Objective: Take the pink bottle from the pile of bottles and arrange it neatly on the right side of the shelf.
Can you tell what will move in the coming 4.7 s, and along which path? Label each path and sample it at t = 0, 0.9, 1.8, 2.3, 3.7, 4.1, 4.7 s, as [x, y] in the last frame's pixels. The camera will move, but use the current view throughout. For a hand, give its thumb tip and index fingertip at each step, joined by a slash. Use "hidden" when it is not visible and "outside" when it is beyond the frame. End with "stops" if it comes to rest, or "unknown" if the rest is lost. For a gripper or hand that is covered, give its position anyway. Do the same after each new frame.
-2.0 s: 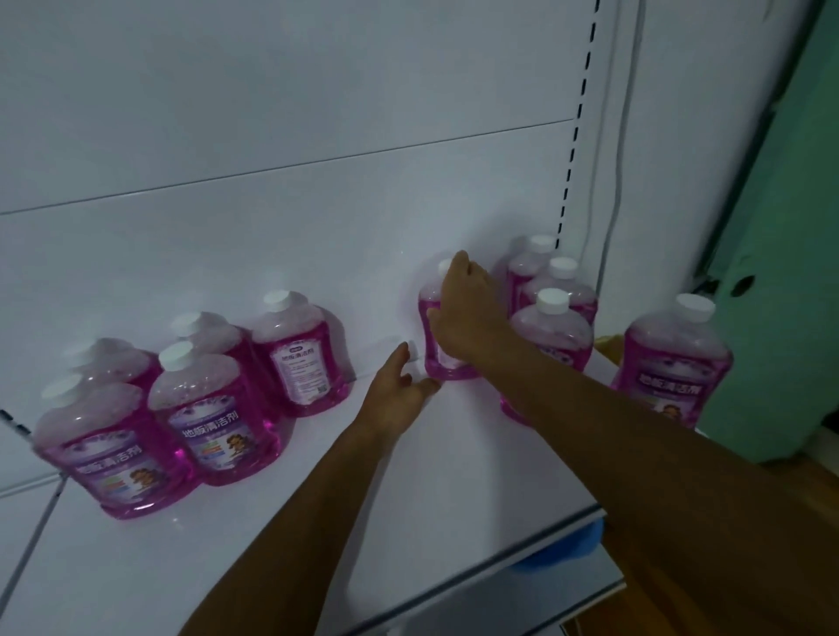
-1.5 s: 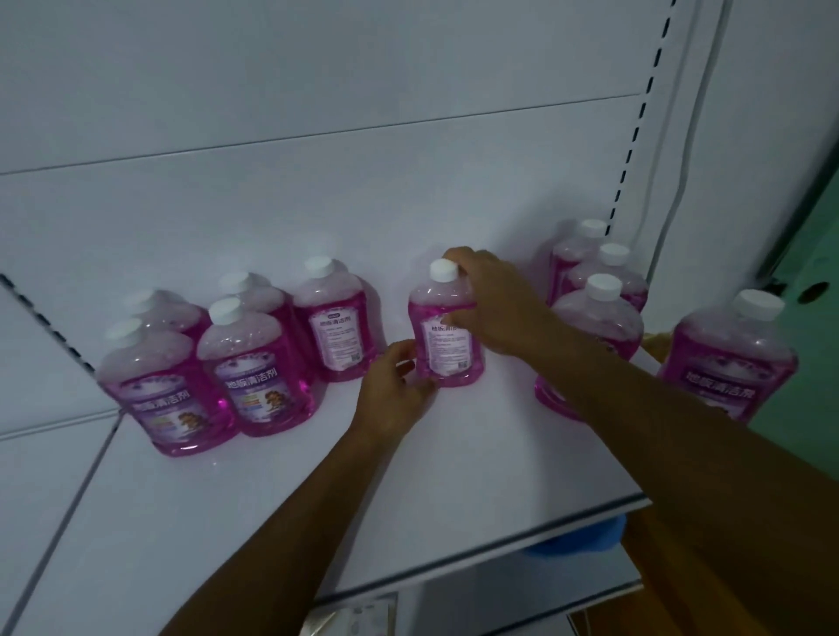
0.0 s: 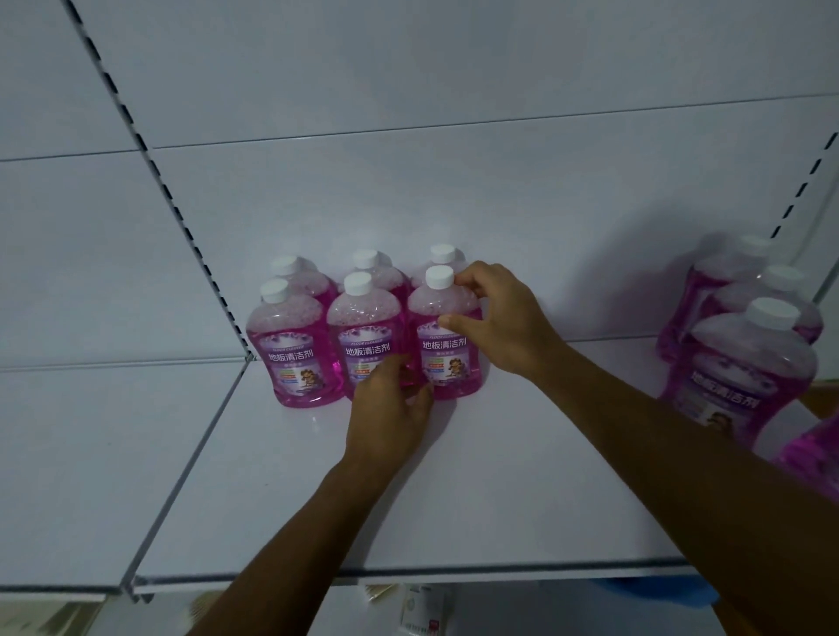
pink bottle with white cap: [734, 374] [734, 374] [580, 346] [524, 309] [518, 279] stops
pink bottle with white cap: [815, 459] [815, 459] [815, 459] [815, 459] outside [785, 419] [545, 340]
left hand: [429, 382]/[420, 359] [601, 408]/[583, 372] [572, 390]/[566, 348] [551, 367]/[527, 319] [838, 486]/outside [716, 436]/[735, 424] [515, 384]/[520, 371]
right hand: [439, 318]/[452, 282] [604, 314]/[626, 261] [591, 335]/[596, 273] [525, 298]/[525, 243] outside [791, 402]/outside [547, 334]/[564, 298]

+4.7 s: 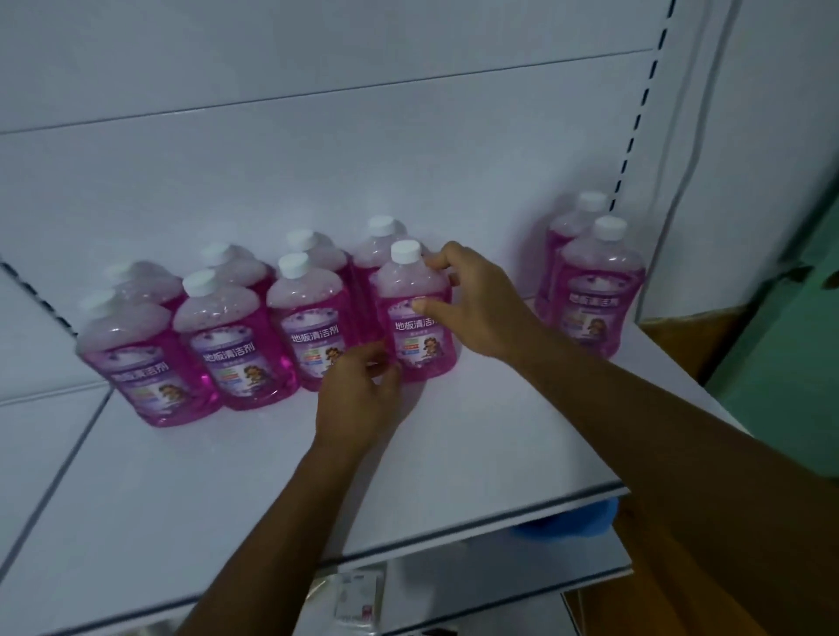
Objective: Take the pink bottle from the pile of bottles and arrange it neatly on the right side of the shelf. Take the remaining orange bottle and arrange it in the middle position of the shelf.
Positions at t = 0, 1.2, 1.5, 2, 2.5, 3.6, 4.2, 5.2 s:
pink bottle with white cap: [594, 291] [628, 281] [574, 278] [495, 258] [497, 251] [510, 237] stops
pink bottle with white cap: [570, 239] [570, 239] [570, 239] [570, 239] [570, 239] [529, 297] [528, 305] [471, 297]
left hand: [395, 363]/[401, 349] [578, 340]/[564, 309] [533, 335]/[521, 315] [502, 334]/[475, 294] [512, 325]/[494, 294] [525, 330]/[506, 304] [520, 345]/[504, 309] [456, 364]/[458, 354]
right hand: [414, 308]/[428, 271] [580, 276]/[607, 225] [529, 275]/[544, 233] [459, 262]/[468, 222] [466, 263]/[474, 215] [534, 286]/[512, 236] [525, 299]/[506, 241] [478, 290]/[456, 217]

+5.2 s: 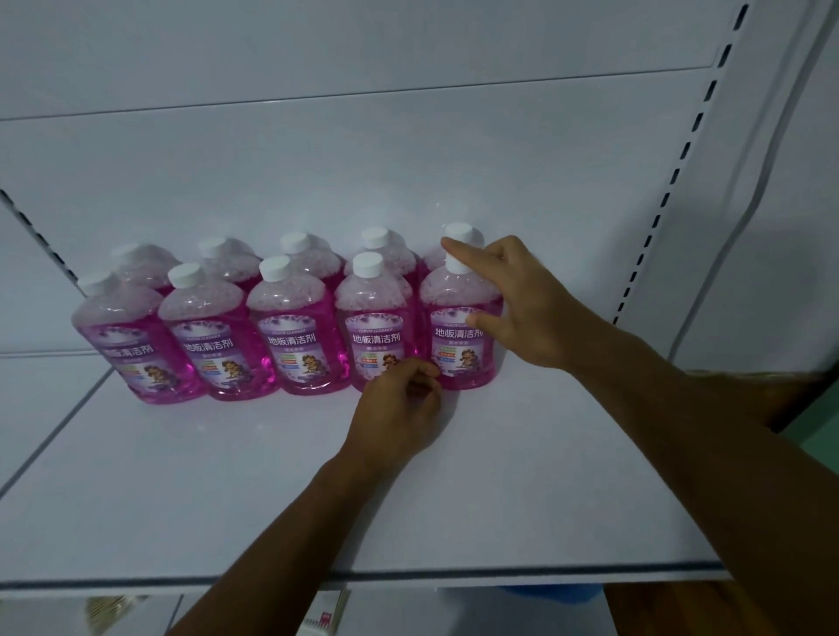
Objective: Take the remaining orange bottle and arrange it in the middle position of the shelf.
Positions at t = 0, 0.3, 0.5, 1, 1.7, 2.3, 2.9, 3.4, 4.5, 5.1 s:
left hand: [437, 393]/[441, 382] [452, 398]/[450, 393] [464, 413]/[445, 414] [164, 511]/[164, 440] outside outside outside outside outside outside
right hand: [466, 319]/[451, 238] [465, 312]/[448, 233] [442, 330]/[446, 230] [71, 453]/[114, 341] outside outside outside outside outside outside

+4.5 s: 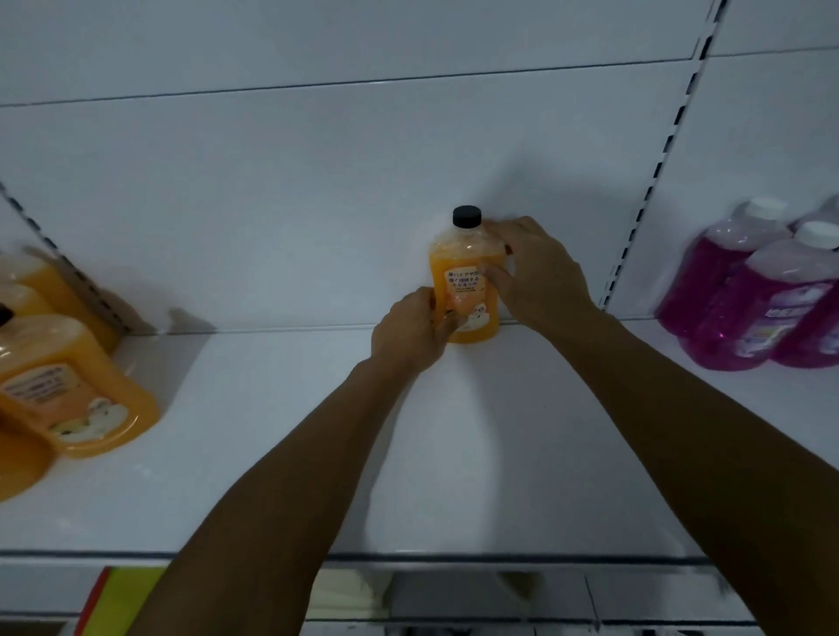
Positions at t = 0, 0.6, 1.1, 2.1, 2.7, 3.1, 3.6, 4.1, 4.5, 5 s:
orange bottle with black cap: [467, 279] [444, 256] stops
orange bottle with black cap: [72, 387] [72, 387] [44, 394] [468, 309] [461, 305] stops
orange bottle with black cap: [18, 459] [18, 459] [18, 459] [18, 459] [18, 459] [18, 459] outside [146, 368] [327, 298] [374, 283]
left hand: [464, 312]/[442, 305] [196, 409]/[197, 423] [71, 441]/[24, 418] [461, 344]/[447, 328] [385, 363]/[360, 339] [105, 460]/[103, 448] outside [151, 407]/[143, 379] [337, 334]/[329, 313] [384, 317]/[377, 296]
right hand: [485, 261]/[484, 218] [101, 352]/[103, 270] [29, 366]/[11, 297] [469, 282]/[476, 222] [371, 274]/[372, 196] [67, 385]/[61, 314] outside [95, 367]/[105, 291] [310, 278]/[311, 221] [393, 254]/[384, 209]

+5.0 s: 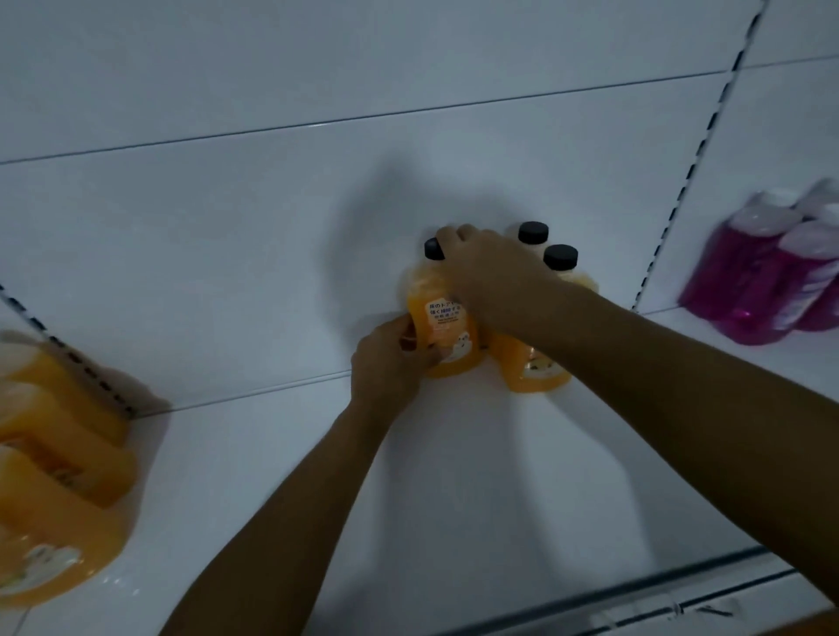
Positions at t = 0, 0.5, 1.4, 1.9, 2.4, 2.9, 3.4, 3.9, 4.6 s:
orange bottle with black cap: [443, 312] [449, 259] stops
orange bottle with black cap: [46, 531] [46, 531] outside outside [372, 388] [454, 351] [438, 349] stops
left hand: [448, 346]/[431, 324] [443, 359]/[407, 328] [33, 577]/outside [135, 527]/[102, 485] [401, 417]/[373, 384] [462, 384]/[431, 351] [357, 432]/[320, 398] outside outside
right hand: [459, 280]/[442, 235] [430, 293]/[423, 234] outside [82, 470]/[82, 406] [373, 365]/[379, 291] [451, 332]/[449, 261] [332, 351]/[344, 279] outside outside

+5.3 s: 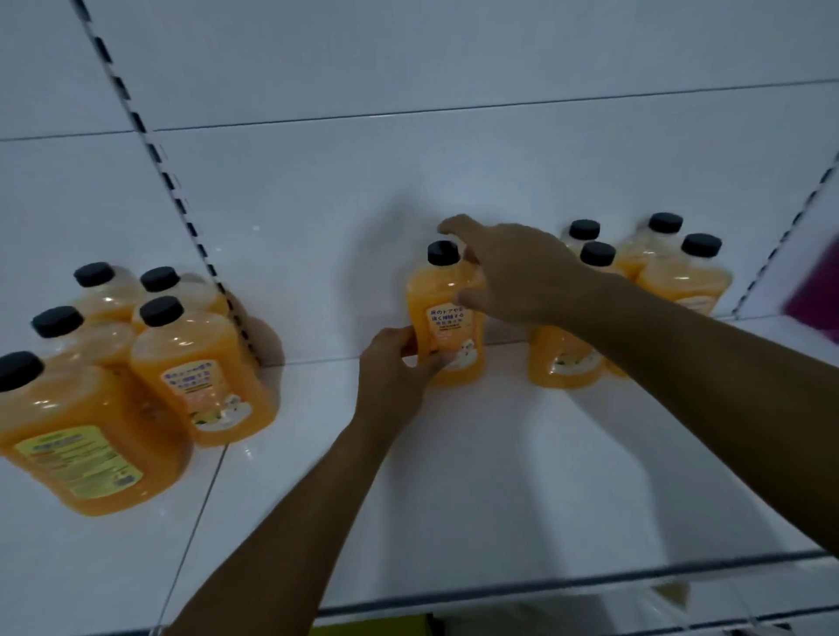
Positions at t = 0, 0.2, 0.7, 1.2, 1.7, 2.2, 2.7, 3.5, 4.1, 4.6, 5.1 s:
orange bottle with black cap: [446, 317] [473, 308] [498, 298] [493, 277] stops
orange bottle with black cap: [201, 374] [201, 374] [201, 374] [201, 374] [200, 375] [314, 355] [485, 331] [496, 326] stops
orange bottle with black cap: [85, 439] [85, 439] [85, 439] [85, 439] [85, 439] [85, 439] [85, 439] [85, 439] [85, 439] [108, 424] [230, 389]
left hand: [449, 352]/[435, 332] [472, 344]/[455, 324] [494, 329]/[475, 311] [420, 367]/[397, 357] [232, 447]/[221, 433] [318, 384]/[283, 353] [481, 360]/[467, 331] [457, 373]/[421, 348] [126, 483]/[102, 503] [135, 469]/[79, 442] [259, 429]/[201, 380]
right hand: [447, 294]/[440, 227] [480, 281]/[469, 226] [512, 259]/[499, 219] [423, 302]/[427, 249] [181, 370]/[187, 296] [304, 333]/[303, 302] [490, 315]/[488, 252] [465, 324]/[465, 233] [127, 419]/[123, 350] [89, 417]/[92, 357] [191, 344]/[229, 307]

